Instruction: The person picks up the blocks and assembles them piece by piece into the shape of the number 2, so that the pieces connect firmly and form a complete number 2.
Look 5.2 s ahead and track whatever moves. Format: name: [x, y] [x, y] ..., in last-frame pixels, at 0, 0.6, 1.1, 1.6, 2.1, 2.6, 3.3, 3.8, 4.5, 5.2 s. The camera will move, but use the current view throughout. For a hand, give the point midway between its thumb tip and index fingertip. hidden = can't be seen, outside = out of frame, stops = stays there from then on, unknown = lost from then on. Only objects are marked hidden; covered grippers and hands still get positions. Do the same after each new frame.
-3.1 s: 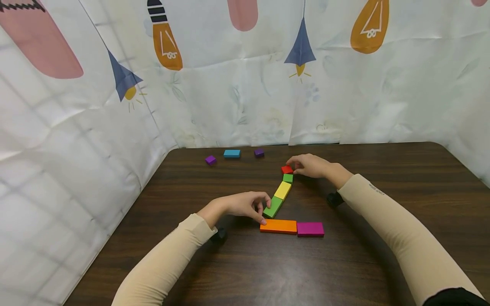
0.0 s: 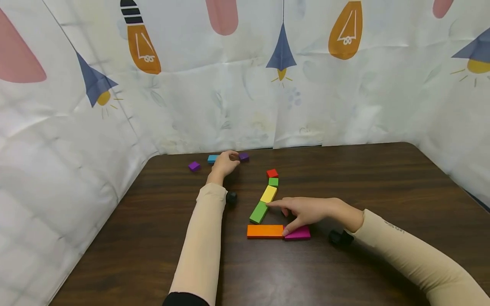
small dark purple block: [244, 157] [244, 157] [245, 157] [246, 158] [252, 156] [255, 158] [258, 162] [260, 164] stops
left hand: [231, 158] [235, 155] [234, 156] [236, 158] [242, 157] [245, 158] [248, 163] [250, 165] stops

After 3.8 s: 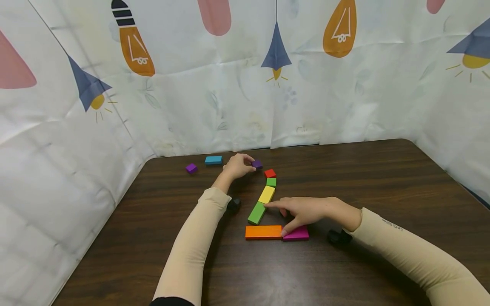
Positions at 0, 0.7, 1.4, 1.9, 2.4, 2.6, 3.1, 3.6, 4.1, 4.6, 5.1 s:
left hand: [247, 165] [248, 169] [250, 168] [251, 168] [251, 168] [251, 169] [252, 165] [239, 155] [217, 152] [207, 160] [208, 159]

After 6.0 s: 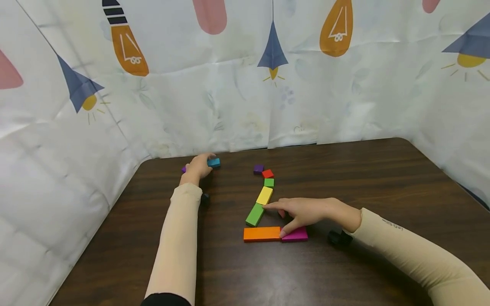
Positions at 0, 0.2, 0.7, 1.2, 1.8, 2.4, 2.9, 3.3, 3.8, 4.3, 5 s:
blue rectangular block: [213, 162] [214, 164] [214, 162] [218, 164] [228, 165] [235, 165] [239, 167] [243, 171] stops
left hand: [204, 162] [205, 162] [205, 161] [211, 162] [222, 165] [229, 165] [234, 166] [237, 169] stops

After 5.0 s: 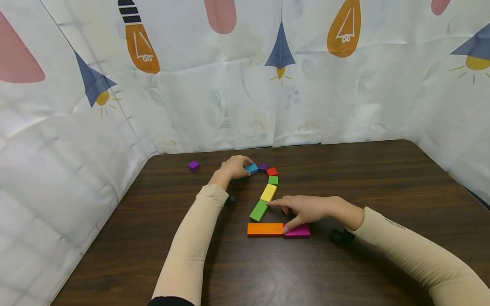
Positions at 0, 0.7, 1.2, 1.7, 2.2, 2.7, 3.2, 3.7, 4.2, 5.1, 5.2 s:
small bright violet block: [194, 165] [194, 165] [194, 165] [194, 165] [194, 165] [194, 165] [194, 165] [194, 164] [195, 159] [207, 158] [207, 159]
left hand: [244, 169] [231, 158] [213, 152] [187, 154] [184, 161] [183, 164] [182, 166] [184, 165] [184, 160] [195, 160] [196, 160]

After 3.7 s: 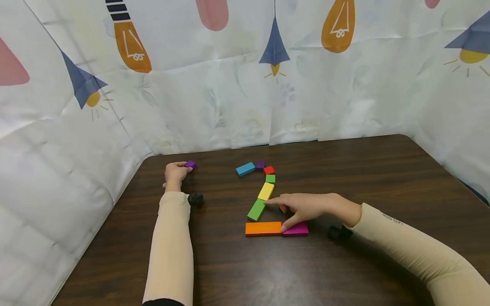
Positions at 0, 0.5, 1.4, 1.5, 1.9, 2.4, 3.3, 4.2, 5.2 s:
small bright violet block: [190, 165] [190, 159] [202, 158] [203, 159] [210, 161] [219, 164] [229, 177] [232, 176] [233, 176]
left hand: [179, 165] [179, 160] [190, 160] [192, 160] [199, 163] [209, 166] [218, 178] [223, 178] [224, 179]

